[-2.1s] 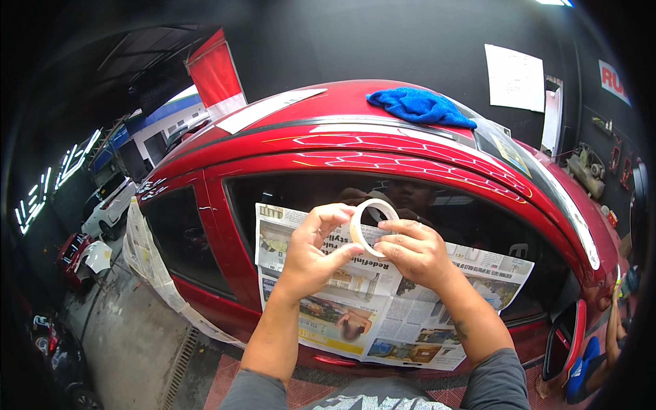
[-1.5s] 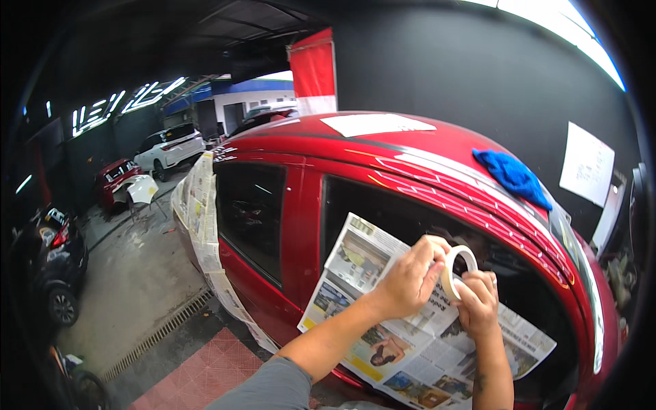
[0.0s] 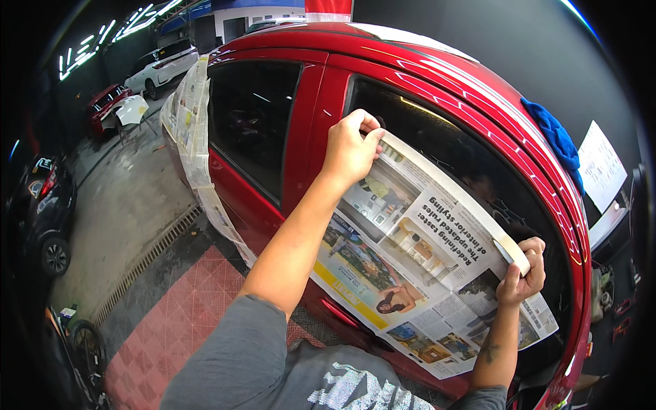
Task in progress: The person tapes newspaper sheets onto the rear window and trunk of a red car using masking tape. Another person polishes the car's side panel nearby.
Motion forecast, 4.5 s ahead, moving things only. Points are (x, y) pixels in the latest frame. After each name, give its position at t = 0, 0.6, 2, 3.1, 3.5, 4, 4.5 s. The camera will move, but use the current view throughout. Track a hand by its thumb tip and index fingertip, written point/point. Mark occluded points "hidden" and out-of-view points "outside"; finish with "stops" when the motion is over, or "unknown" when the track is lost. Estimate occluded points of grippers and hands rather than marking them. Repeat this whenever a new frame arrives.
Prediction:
masking tape roll: (512, 256) (515, 260) (531, 274) (564, 339) (562, 335) (536, 375) (508, 407)
left hand: (383, 130)/(379, 130) (385, 152)/(367, 135) (465, 249)/(469, 194) (469, 256)/(483, 211) (511, 325)/(541, 300) (525, 341)/(554, 320) (509, 323)/(534, 295)
right hand: (511, 263)/(517, 264) (509, 263)/(518, 266) (513, 284)/(511, 257) (555, 346)/(559, 331) (553, 342)/(559, 328) (549, 343)/(554, 339) outside/(512, 407)

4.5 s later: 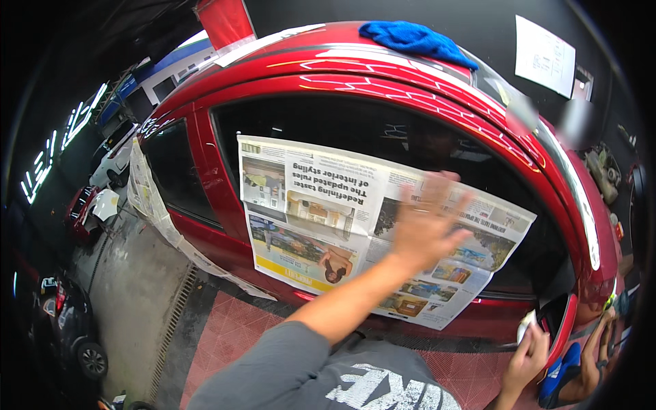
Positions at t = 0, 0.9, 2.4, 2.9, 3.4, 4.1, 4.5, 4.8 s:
masking tape roll: (527, 328) outside outside hidden outside outside hidden hidden
newspaper sheet with yellow banner: (367, 234) (364, 214) hidden outside outside (519, 403) (518, 402) (520, 397)
left hand: (465, 235)/(470, 191) (237, 126)/(241, 129) unknown
right hand: (530, 334)/(532, 325) outside/(422, 408) outside unknown

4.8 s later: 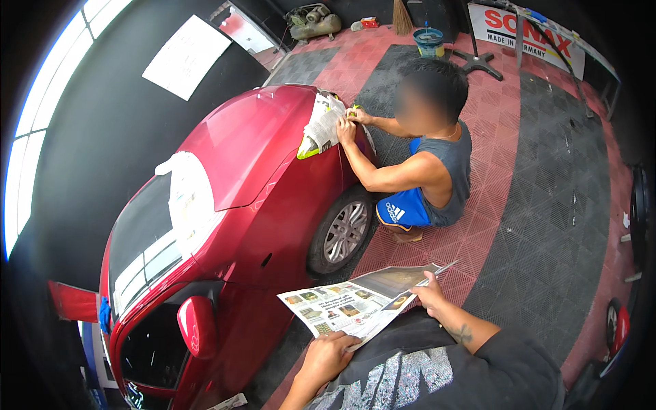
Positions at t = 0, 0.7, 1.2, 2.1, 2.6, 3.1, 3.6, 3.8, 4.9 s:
masking tape roll: hidden hidden (449, 283) (472, 280) (496, 294) (484, 291) (493, 284) (452, 286) hidden
newspaper sheet with yellow banner: (364, 300) (358, 299) (360, 301) (372, 303) (363, 303) (360, 302) (357, 309) (350, 318) (240, 376)
left hand: (350, 352)/(358, 341) (355, 347)/(357, 339) (356, 341)/(354, 338) (357, 341)/(358, 336) (361, 347)/(359, 343) (359, 347)/(358, 342) (356, 348)/(357, 342) (346, 351)/(350, 344) (289, 358)/(282, 338)
right hand: (412, 290)/(425, 271) (410, 287)/(422, 268) (418, 280)/(441, 260) (450, 271)/(460, 263) (473, 298)/(483, 287) (459, 297)/(467, 287) (466, 284)/(475, 270) (415, 313)/(417, 288) outside/(227, 388)

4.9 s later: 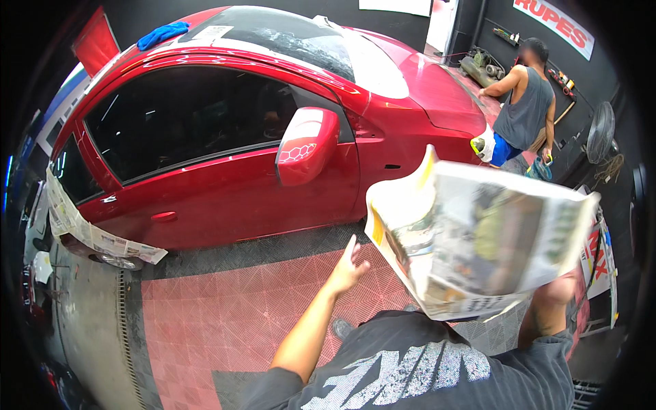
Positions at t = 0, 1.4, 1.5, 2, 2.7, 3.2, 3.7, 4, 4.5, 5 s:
masking tape roll: hidden (376, 85) (380, 80) (396, 124) (363, 118) (372, 126) (373, 127) (374, 119) (375, 129) (375, 131)
newspaper sheet with yellow banner: (472, 236) (307, 79) (313, 80) (304, 95) (313, 93) (299, 98) (297, 98) (310, 99) (312, 101) (315, 100)
left hand: (373, 262)/(352, 238) (244, 45)/(244, 13) (306, 33)/(309, 3) (347, 104)/(353, 80) (330, 91)/(336, 72) (345, 92)/(349, 73) (345, 90)/(347, 71) (339, 87)/(341, 68) (340, 81)/(348, 66) (355, 103)/(361, 91)
right hand: (552, 266)/(548, 231) (363, 78)/(375, 72) (367, 74)/(382, 68) (372, 118)/(375, 117) (346, 114)/(348, 116) (354, 124)/(357, 125) (355, 123)/(357, 124) (355, 112)/(357, 113) stops

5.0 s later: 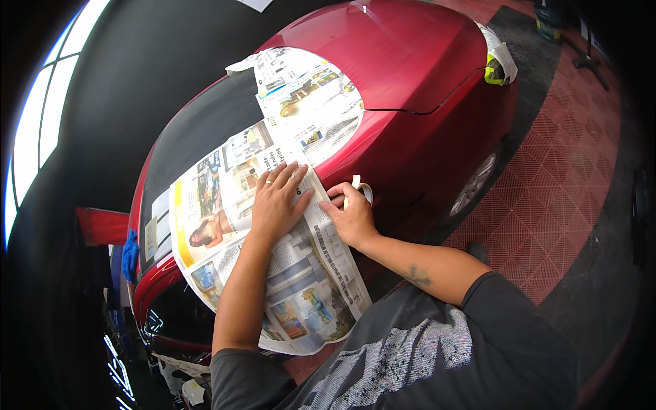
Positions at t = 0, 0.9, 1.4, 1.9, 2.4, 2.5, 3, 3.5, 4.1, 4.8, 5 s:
masking tape roll: (361, 194) (358, 189) (357, 184) (357, 187) (361, 193) (361, 194) (364, 225) (363, 229) (365, 227) (389, 226) (415, 227)
newspaper sheet with yellow banner: (266, 236) (268, 234) (266, 234) (268, 236) (269, 235) (268, 235) (263, 241) (258, 250) (254, 254) (266, 246) (273, 247)
left hand: (309, 192)/(303, 168) (306, 191)/(307, 169) (298, 181)/(297, 163) (299, 181)/(300, 164) (298, 179)/(298, 162) (298, 178)/(301, 160) (314, 197)/(305, 164) (315, 199)/(304, 162) (318, 199)/(305, 162) (308, 204)/(318, 185) (318, 220)/(322, 199)
right hand: (320, 204)/(328, 197) (319, 204)/(328, 197) (319, 201)/(326, 193) (321, 204)/(325, 192) (325, 206)/(323, 191) (326, 206)/(321, 190) (332, 240)/(334, 215) (340, 242)/(332, 218) (342, 240)/(330, 214) (351, 238)/(347, 214) (375, 237)/(379, 211)

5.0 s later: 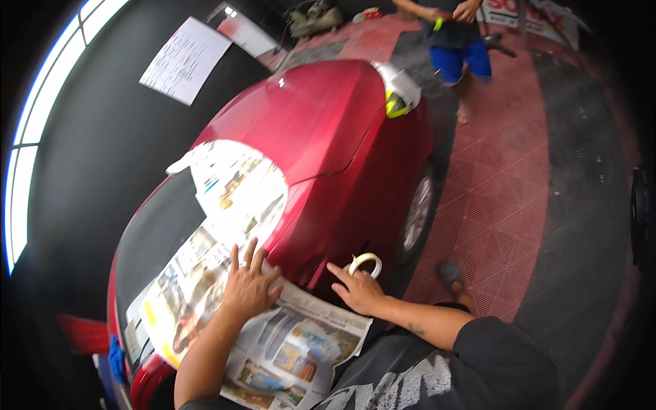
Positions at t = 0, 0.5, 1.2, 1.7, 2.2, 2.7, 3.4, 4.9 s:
masking tape roll: (365, 266) (511, 288) (462, 233) (514, 245) (491, 251) (540, 274) (501, 272) (345, 286)
newspaper sheet with yellow banner: (251, 323) (242, 323) (242, 323) (242, 323) (242, 323) (242, 323) (242, 323) (252, 338)
left hand: (281, 289)/(278, 270) (291, 298)/(287, 274) (293, 296)/(265, 264) (375, 338)/(357, 321) (378, 332)/(366, 319) (394, 374)/(380, 363) (371, 360)/(350, 336) (293, 310)/(289, 285)
right hand: (334, 287)/(329, 265) (494, 287)/(498, 281) (441, 243)/(443, 237) (499, 257)/(501, 256) (477, 260)/(472, 258) (524, 290)/(526, 281) (485, 275)/(483, 274) (317, 302)/(322, 299)

